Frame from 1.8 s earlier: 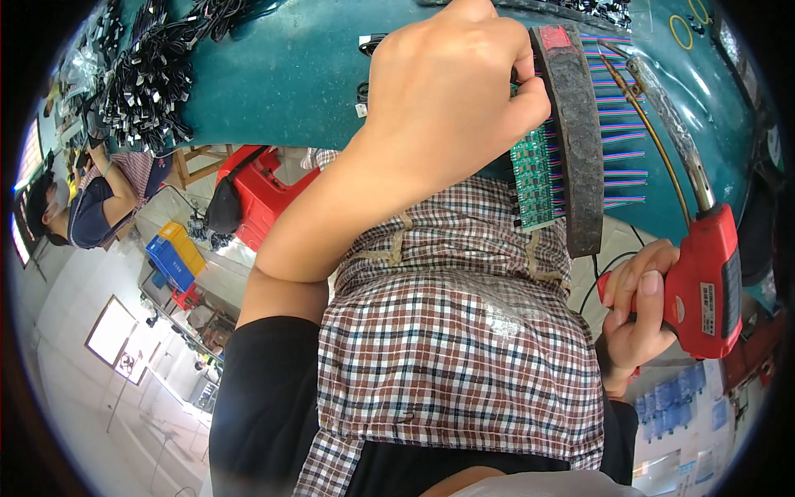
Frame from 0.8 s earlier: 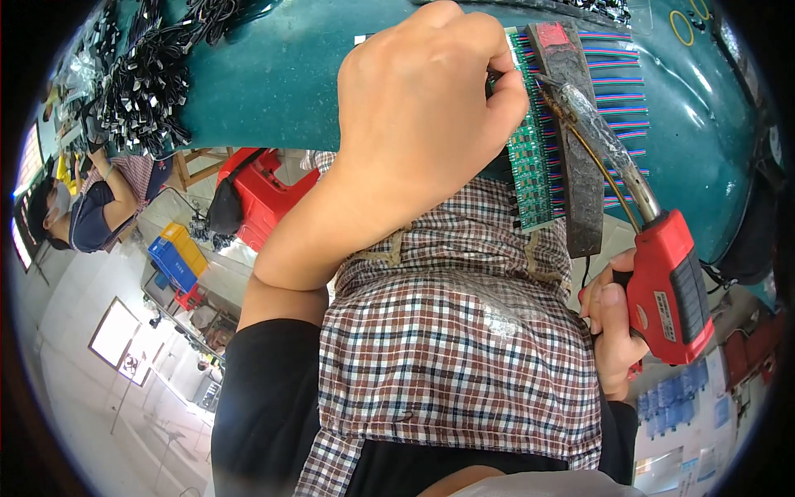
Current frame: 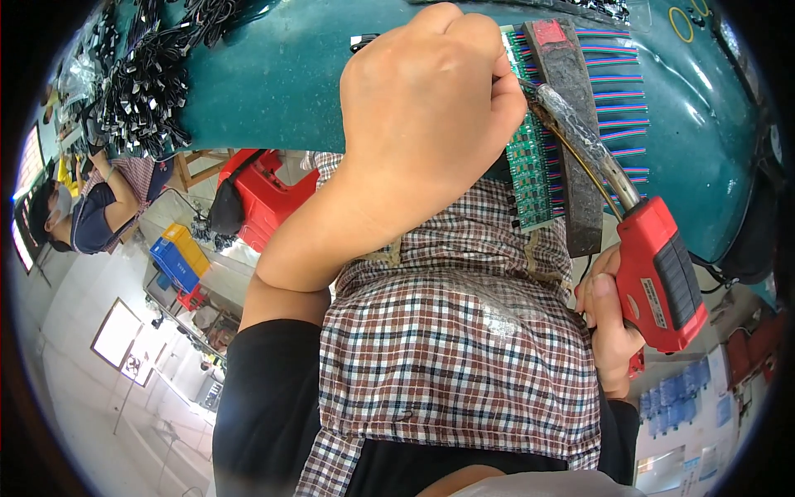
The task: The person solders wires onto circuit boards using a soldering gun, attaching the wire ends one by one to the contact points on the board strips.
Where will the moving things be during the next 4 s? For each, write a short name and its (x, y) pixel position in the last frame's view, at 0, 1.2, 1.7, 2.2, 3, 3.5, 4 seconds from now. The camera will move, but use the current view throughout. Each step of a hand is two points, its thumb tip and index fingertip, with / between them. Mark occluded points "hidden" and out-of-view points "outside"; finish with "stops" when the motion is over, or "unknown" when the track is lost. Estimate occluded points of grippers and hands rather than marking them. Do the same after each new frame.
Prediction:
red soldering gun: (650, 236) (705, 265) (707, 255) (712, 258) (762, 196) (744, 161) (757, 154)
bundled black USB cable: hidden outside outside outside (591, 128) (569, 188) (631, 240)
left hand: (491, 71)/(484, 75) (265, 17)/(252, 12) outside outside (581, 136)/(561, 150) (583, 209)/(576, 192) (598, 244)/(613, 232)
right hand: (594, 276)/(602, 272) (649, 284)/(647, 286) (647, 274)/(645, 278) (653, 275)/(650, 280) (644, 221)/(696, 191) (615, 199)/(633, 181) (640, 234)/(683, 168)

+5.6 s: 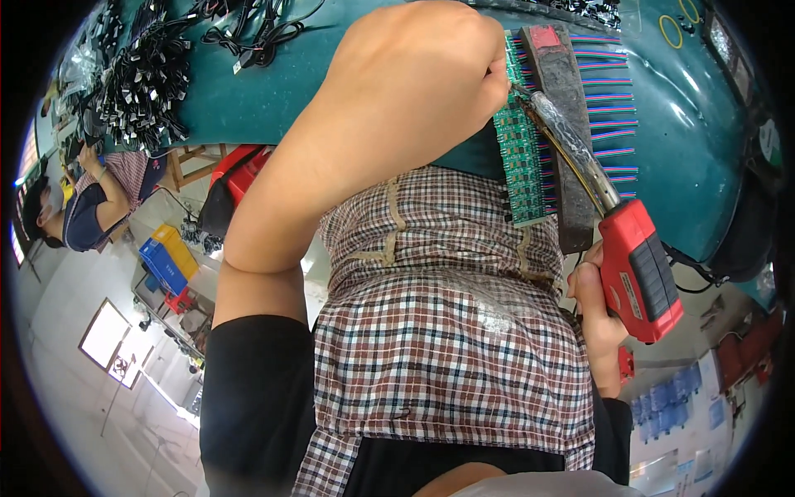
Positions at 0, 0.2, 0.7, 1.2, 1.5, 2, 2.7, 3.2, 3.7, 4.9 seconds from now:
red soldering gun: (631, 236) (643, 244) (642, 248) (637, 249) (632, 248) (642, 258) (654, 267) (660, 265) (638, 254) (640, 247)
bundled black USB cable: hidden hidden hidden (486, 96) (487, 100) (443, 98) (369, 101) stops
bundled black USB cable: (267, 45) (267, 45) (267, 45) (267, 45) (267, 45) (267, 45) (293, 34) (378, 50) (480, 81) hidden
left hand: (500, 62)/(477, 64) (498, 64)/(476, 66) (499, 68)/(478, 70) (488, 95)/(482, 90) (487, 99)/(482, 95) (485, 103)/(479, 98) (315, 13)/(297, 7) (425, 34)/(431, 29) (505, 91)/(501, 79) unknown
right hand: (582, 266)/(587, 262) (586, 267)/(593, 267) (586, 275)/(595, 263) (581, 275)/(588, 266) (576, 275)/(586, 273) (582, 281)/(591, 282) (598, 282)/(605, 277) (600, 279)/(607, 273) (582, 279)/(593, 265) (581, 269)/(592, 268)

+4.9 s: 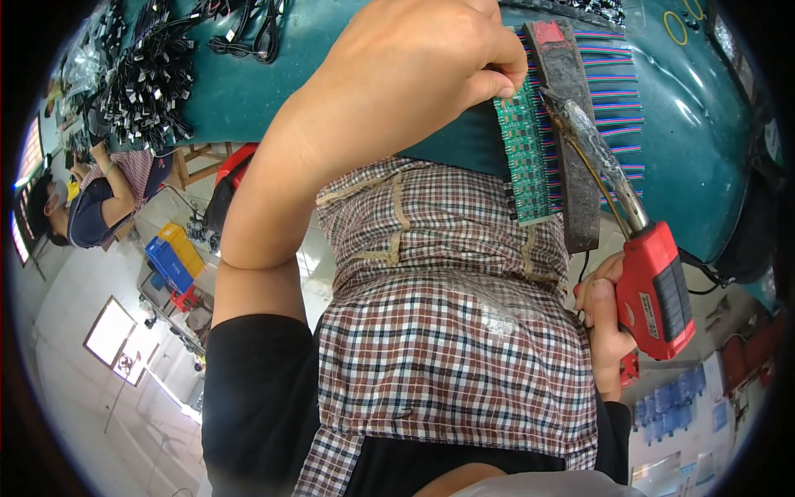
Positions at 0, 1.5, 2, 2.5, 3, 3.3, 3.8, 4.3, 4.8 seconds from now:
red soldering gun: (653, 257) (643, 275) (651, 282) (662, 278) (665, 278) (663, 279) (654, 279) (652, 277) (695, 255)
bundled black USB cable: hidden (513, 126) (508, 127) (453, 83) (411, 117) stops
bundled black USB cable: (230, 47) (230, 47) (230, 47) (230, 47) (221, 48) (276, 100) (501, 121) (530, 157) (558, 196)
right hand: (593, 279)/(604, 278) (592, 301)/(596, 294) (591, 306)/(604, 301) (600, 294)/(612, 289) (608, 290)/(616, 289) (600, 292)/(610, 289) (592, 300)/(605, 294) (591, 297)/(605, 291) (594, 261)/(620, 236)

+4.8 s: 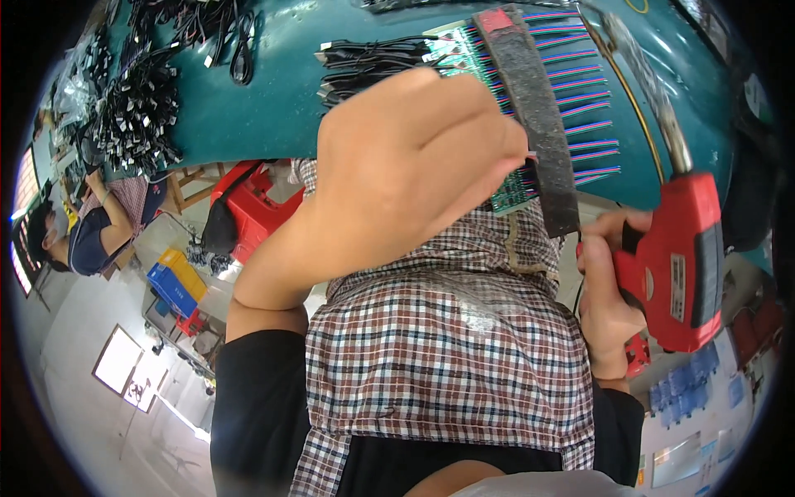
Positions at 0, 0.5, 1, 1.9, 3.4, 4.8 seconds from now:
red soldering gun: (686, 224) (654, 168) (681, 172) (630, 252) (630, 255) (654, 265)
bundled black USB cable: (530, 177) (558, 213) (563, 214) hidden hidden hidden
left hand: (488, 153)/(500, 145) (507, 221)/(537, 206) (516, 214)/(541, 206) (461, 103)/(467, 97) (462, 109)/(463, 110) (485, 133)/(464, 123)
right hand: (583, 242)/(605, 214) (563, 216)/(578, 195) (565, 233)/(601, 188) (570, 285)/(583, 256) (577, 286)/(585, 263) (592, 289)/(602, 283)

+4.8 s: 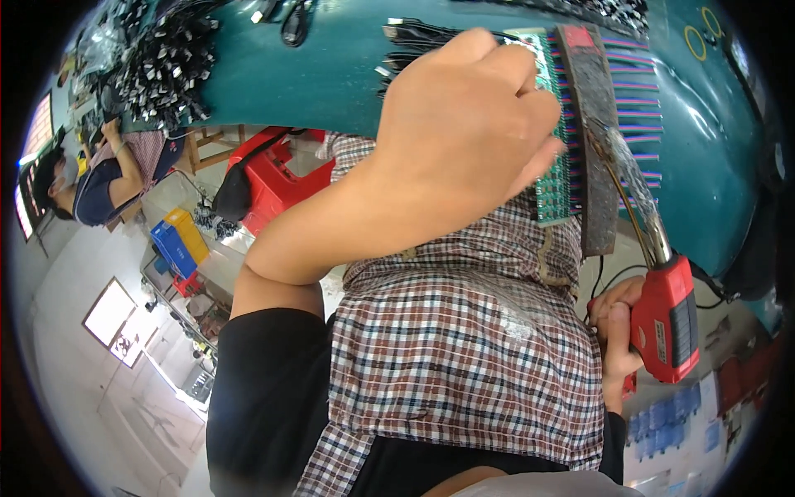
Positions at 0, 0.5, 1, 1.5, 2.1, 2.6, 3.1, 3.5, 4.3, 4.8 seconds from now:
red soldering gun: (668, 288) (673, 288) (673, 288) (720, 254) (705, 242) (695, 277) (643, 284) (638, 276) (652, 289) (643, 282)
bundled black USB cable: (297, 21) (309, 21) outside (513, 167) (581, 257) (477, 120) (502, 140) (507, 142) (500, 134) (503, 125)
left hand: (536, 134)/(519, 119) (325, 23)/(313, 9) outside (557, 176)/(548, 168) (557, 253)/(565, 239) (505, 120)/(492, 120) (520, 124)/(503, 131) (520, 125)/(506, 132) (514, 126)/(511, 126) (513, 124)/(514, 120)
right hand: (607, 303)/(618, 298) (617, 300)/(624, 296) (616, 299)/(626, 295) (591, 266)/(639, 237) (586, 276)/(627, 246) (609, 287)/(646, 256) (587, 305)/(600, 286) (578, 306)/(589, 287) (597, 306)/(606, 294) (591, 304)/(601, 291)

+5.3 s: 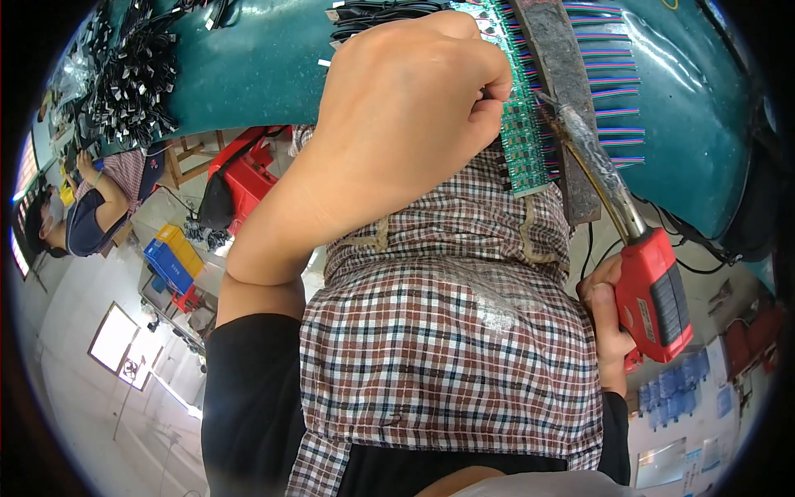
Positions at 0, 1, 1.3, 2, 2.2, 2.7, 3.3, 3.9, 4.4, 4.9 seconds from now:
red soldering gun: (650, 261) (671, 264) (670, 265) (708, 231) (709, 185) (705, 178) (649, 268) (630, 254) (637, 260) (643, 261)
bundled black USB cable: (482, 96) (410, 83) (410, 83) (410, 83) (410, 83) (410, 83) hidden hidden hidden hidden
bundled black USB cable: (221, 12) (238, 4) (268, 23) (447, 145) (478, 176) (490, 206) (474, 115) hidden hidden hidden
left hand: (484, 101)/(483, 94) (246, 15)/(236, 6) (293, 14)/outside (506, 142)/(507, 128) (531, 184)/(534, 167) (543, 206)/(545, 191) (478, 104)/(476, 105) stops
right hand: (591, 286)/(601, 281) (614, 280)/(621, 276) (612, 279)/(618, 275) (604, 246)/(634, 225) (583, 220)/(626, 182) (585, 211)/(635, 187) (582, 290)/(599, 261) (577, 284)/(585, 275) (580, 287)/(593, 279) (584, 285)/(597, 281)

